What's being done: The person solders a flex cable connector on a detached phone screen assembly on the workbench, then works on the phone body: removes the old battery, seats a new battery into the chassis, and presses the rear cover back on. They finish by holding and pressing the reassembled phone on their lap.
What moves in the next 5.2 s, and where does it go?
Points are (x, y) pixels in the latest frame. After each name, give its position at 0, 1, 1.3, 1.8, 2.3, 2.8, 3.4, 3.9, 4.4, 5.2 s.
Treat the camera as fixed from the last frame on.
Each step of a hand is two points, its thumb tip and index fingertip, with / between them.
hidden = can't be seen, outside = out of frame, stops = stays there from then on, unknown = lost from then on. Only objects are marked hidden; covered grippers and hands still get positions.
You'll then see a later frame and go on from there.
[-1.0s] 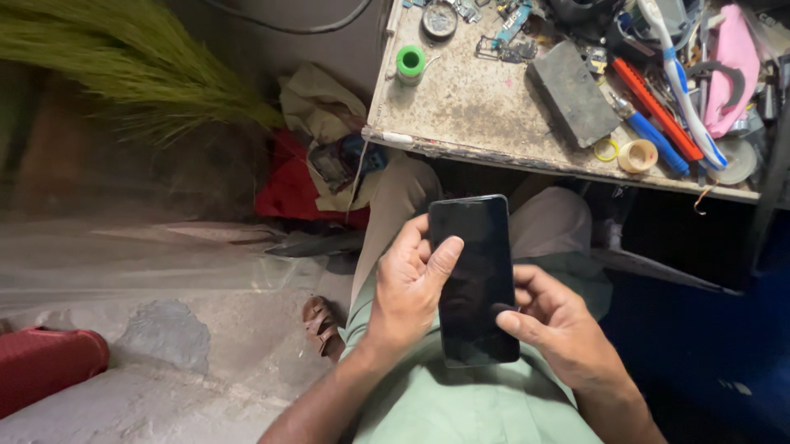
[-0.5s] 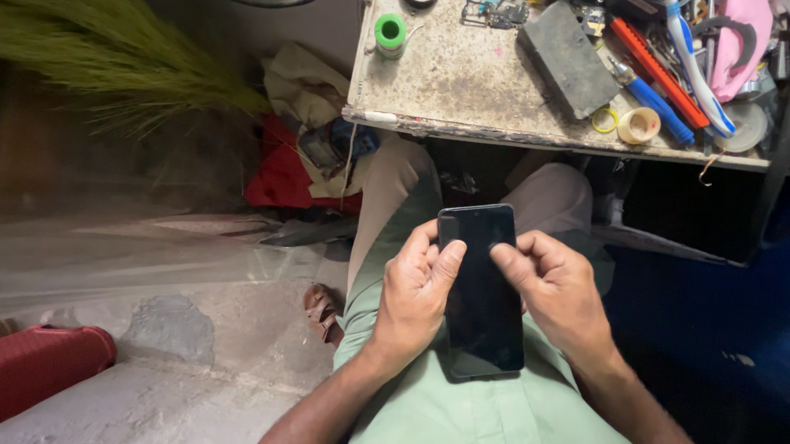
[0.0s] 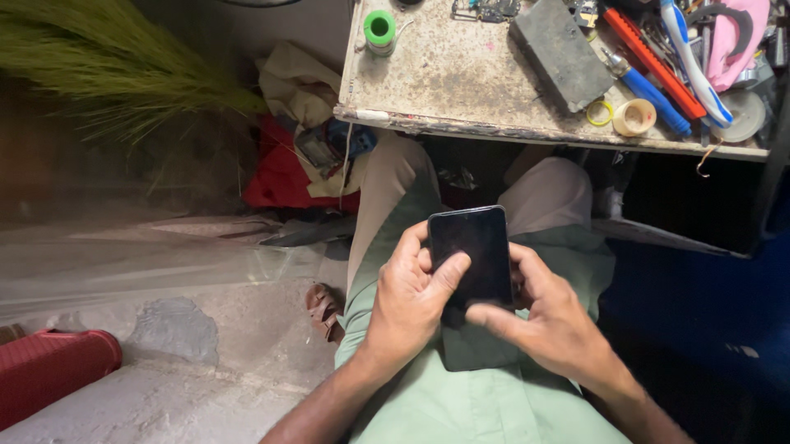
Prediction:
black smartphone: (475, 289) (477, 294) (480, 294) (482, 300) (482, 302) (477, 306) (480, 309) (478, 308) (480, 311) (482, 314)
left hand: (462, 262)/(453, 224) (451, 281)/(450, 234) (471, 317)/(453, 229) (449, 277)/(456, 240) (492, 313)/(460, 237) (457, 263)/(456, 251) (449, 256)/(457, 255) (450, 254)/(456, 252) (453, 255)/(456, 255) (455, 264)/(455, 258)
right hand: (474, 313)/(483, 250) (472, 335)/(492, 258) (505, 261)/(495, 276) (516, 260)/(487, 274) (516, 263)/(498, 290) (514, 270)/(499, 294) (516, 269)/(491, 290) (488, 303)/(486, 286) (502, 278)/(489, 281) (501, 266)/(482, 278)

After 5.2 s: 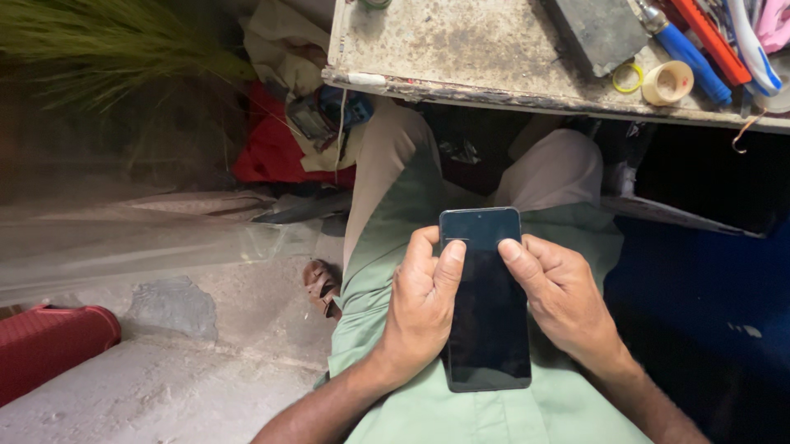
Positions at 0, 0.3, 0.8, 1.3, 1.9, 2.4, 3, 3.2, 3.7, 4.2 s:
left hand: (458, 247)/(458, 240) (480, 266)/(467, 235) (471, 259)/(466, 235) (458, 252)/(462, 241) (453, 247)/(458, 235) (456, 252)/(458, 234) (459, 255)/(458, 234) (459, 255)/(461, 233) (458, 253)/(463, 232) (457, 248)/(461, 229)
right hand: (507, 249)/(485, 261) (512, 244)/(487, 263) (512, 247)/(487, 261) (511, 248)/(481, 261) (487, 275)/(475, 257) (478, 296)/(475, 255) (507, 261)/(485, 267) (509, 262)/(486, 266) stops

